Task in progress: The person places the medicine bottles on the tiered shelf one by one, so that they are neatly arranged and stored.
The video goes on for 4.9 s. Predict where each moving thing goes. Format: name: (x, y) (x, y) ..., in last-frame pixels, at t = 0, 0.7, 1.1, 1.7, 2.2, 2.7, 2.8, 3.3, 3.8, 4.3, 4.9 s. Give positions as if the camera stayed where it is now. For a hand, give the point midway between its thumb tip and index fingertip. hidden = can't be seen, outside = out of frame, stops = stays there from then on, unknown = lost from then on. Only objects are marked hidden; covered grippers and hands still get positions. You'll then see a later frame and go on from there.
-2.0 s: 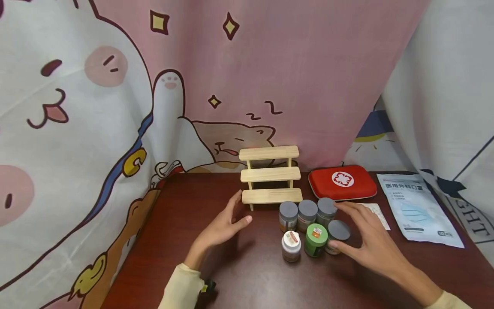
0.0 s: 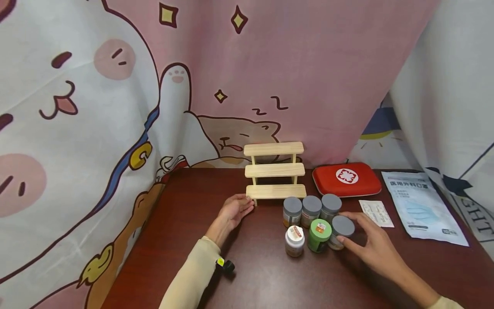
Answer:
grey-lidded medicine bottle: (340, 232) (344, 222) (347, 209) (343, 181) (323, 159) (302, 151) (300, 149) (286, 140) (269, 139) (263, 139) (258, 136)
right hand: (343, 227) (347, 217) (350, 202) (348, 173) (329, 154) (310, 144) (307, 142) (297, 134) (278, 135) (270, 134) (262, 129)

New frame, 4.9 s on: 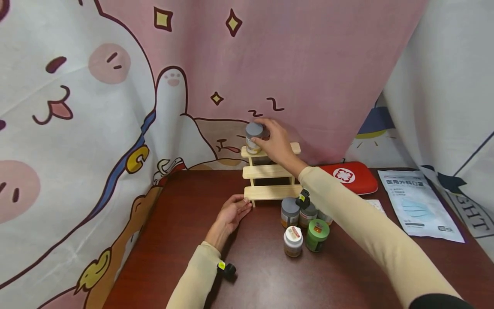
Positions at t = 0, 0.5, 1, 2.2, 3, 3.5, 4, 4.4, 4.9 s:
right hand: (258, 130) (256, 127) (258, 130) (290, 189) (317, 230) (321, 232) stops

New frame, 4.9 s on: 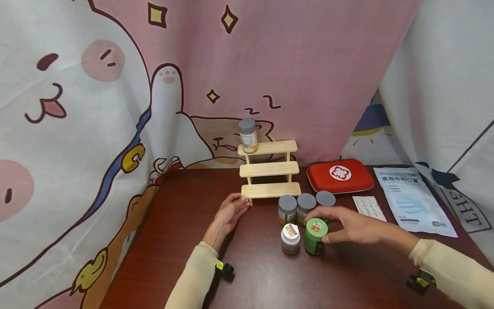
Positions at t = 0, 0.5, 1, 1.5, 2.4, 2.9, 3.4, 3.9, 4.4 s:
green medicine bottle: (315, 236) (319, 221) (315, 201) (303, 172) (288, 137) (277, 139) (273, 137) (269, 135) (269, 134)
right hand: (319, 230) (324, 216) (319, 195) (307, 165) (298, 132) (287, 134) (280, 132) (273, 127) (272, 125)

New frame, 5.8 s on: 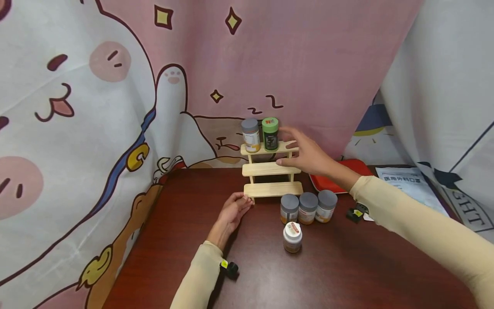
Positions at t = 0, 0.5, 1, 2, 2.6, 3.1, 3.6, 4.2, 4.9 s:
white medicine bottle: (293, 237) (293, 237) (293, 237) (293, 237) (291, 238) (290, 232) (291, 213) (296, 183) (295, 148)
right hand: (284, 144) (287, 169) (288, 204) (294, 232) (296, 233) (295, 227) (297, 205) (303, 175) (302, 142)

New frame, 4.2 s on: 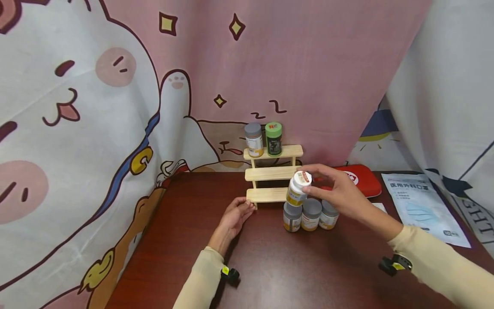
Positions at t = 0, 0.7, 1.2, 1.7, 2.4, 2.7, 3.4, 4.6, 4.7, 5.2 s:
white medicine bottle: (299, 188) (298, 153) (294, 139) stops
right hand: (307, 180) (305, 146) (301, 133) (302, 131) (299, 128) (299, 127) (299, 128) (323, 158) (325, 164) (334, 193)

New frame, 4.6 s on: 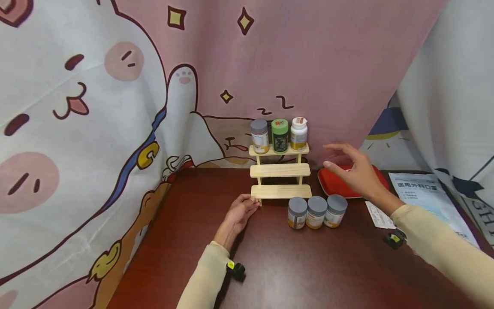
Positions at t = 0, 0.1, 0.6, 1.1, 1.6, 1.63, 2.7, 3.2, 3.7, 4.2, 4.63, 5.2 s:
grey-lidded medicine bottle: (335, 211) (335, 211) (335, 211) (335, 211) (335, 212) (335, 212) (338, 200) (338, 187) (329, 174) (319, 169) (306, 166) (287, 164)
right hand: (330, 156) (332, 162) (340, 191) (340, 204) (341, 202) (341, 202) (344, 193) (343, 180) (334, 167) (326, 160) (312, 158) (295, 156)

